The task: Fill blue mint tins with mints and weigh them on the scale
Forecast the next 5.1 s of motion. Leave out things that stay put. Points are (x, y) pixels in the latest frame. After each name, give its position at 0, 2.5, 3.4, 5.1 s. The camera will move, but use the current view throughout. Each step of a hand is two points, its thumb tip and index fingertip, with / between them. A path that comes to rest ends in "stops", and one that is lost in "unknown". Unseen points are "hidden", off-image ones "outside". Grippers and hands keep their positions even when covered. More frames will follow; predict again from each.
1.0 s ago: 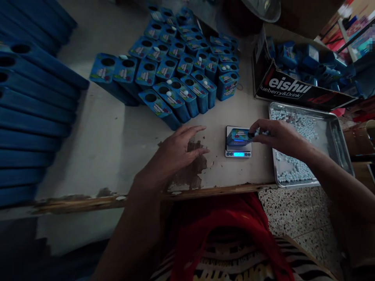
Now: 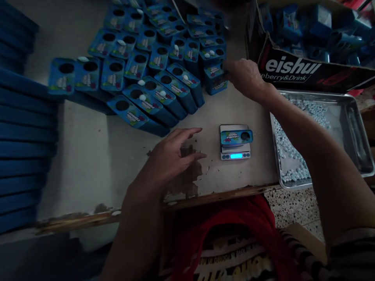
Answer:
blue mint tin: (216, 78) (238, 137) stops
left hand: (202, 151)/(202, 129) (136, 145)/(117, 120) (203, 149)/(199, 128) (222, 130)/(218, 122)
right hand: (223, 75)/(223, 75) (277, 134)/(280, 131) (256, 132)/(245, 139) (291, 140)/(298, 141)

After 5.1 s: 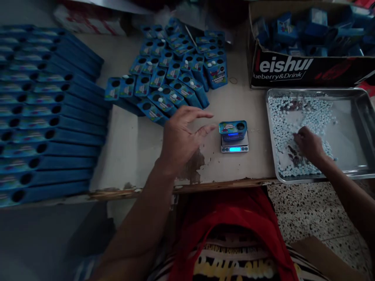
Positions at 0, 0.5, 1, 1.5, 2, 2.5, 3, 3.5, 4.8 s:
handful of white mints: hidden (293, 140) (247, 117) (251, 116) (298, 132) (260, 124) (247, 124) (251, 122) hidden
left hand: (216, 122)/(213, 116) (201, 130)/(200, 122) (197, 133)/(196, 124) (197, 133)/(195, 120) (211, 134)/(205, 118) (213, 140)/(206, 121) (219, 137)/(214, 122) (215, 137)/(210, 120) (226, 139)/(219, 116)
right hand: (293, 136)/(300, 137) (287, 134)/(293, 137) (230, 126)/(239, 127) (239, 120)/(243, 121) (291, 125)/(292, 125) (246, 116)/(248, 117) (231, 116)/(234, 122) (240, 115)/(238, 123) (237, 116)/(244, 122)

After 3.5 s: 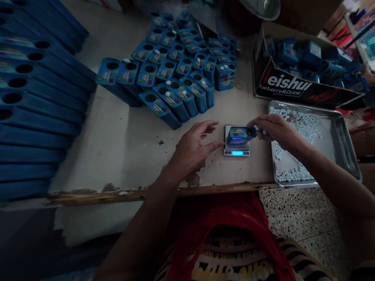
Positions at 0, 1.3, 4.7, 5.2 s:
left hand: (224, 140)/(218, 122) (232, 143)/(227, 120) unknown

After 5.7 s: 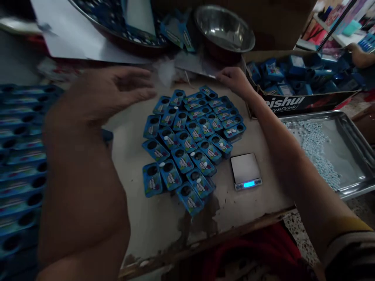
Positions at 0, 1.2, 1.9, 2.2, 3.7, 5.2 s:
blue mint tin: (234, 133) (248, 163) (250, 163) (250, 163) (250, 163) (254, 162)
handful of white mints: hidden hidden (297, 165) (283, 163) (266, 155) hidden
right hand: (217, 78)/(219, 84) (254, 163)/(255, 162) (288, 158)/(293, 156) (274, 160)/(275, 155) (264, 160)/(257, 160) (259, 139)/(256, 140)

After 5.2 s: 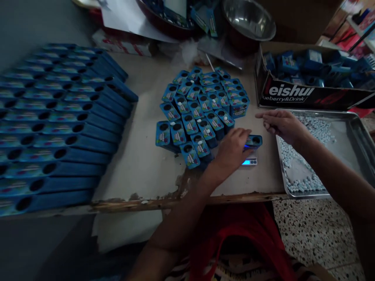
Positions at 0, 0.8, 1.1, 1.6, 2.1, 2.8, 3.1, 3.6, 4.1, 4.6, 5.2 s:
blue mint tin: (252, 142) (111, 53) (119, 63) hidden hidden hidden hidden hidden hidden hidden hidden
blue mint tin: (226, 120) (235, 122) (245, 131) (246, 146) (246, 145) (246, 145) (246, 145) (246, 145) (246, 145) (246, 145) (97, 14)
left hand: (250, 149)/(252, 134) (127, 52)/(105, 30) (136, 56)/(125, 50) unknown
right hand: (258, 117)/(256, 119) (241, 121)/(238, 123) (251, 132)/(253, 132) (251, 149)/(253, 147) (268, 145)/(273, 140) (257, 133)/(257, 133) (266, 133)/(266, 132) (275, 121)/(269, 138) (289, 171)/(289, 154) (288, 164)/(284, 153) unknown

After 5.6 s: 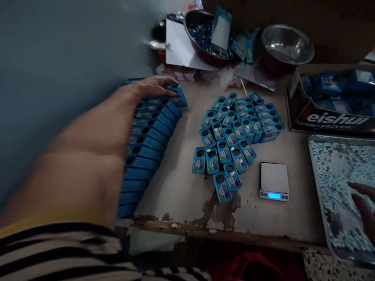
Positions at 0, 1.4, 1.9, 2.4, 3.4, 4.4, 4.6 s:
blue mint tin: (247, 151) (247, 151) (247, 151) (247, 151) (283, 175) stops
handful of white mints: hidden hidden hidden outside (326, 164) (357, 181) (340, 205)
right hand: (346, 197)/(345, 181) (334, 181)/(336, 166) (314, 189)/(312, 181) outside/(371, 181) (335, 140)/(309, 146) outside/(337, 168) (357, 195)/(338, 201)

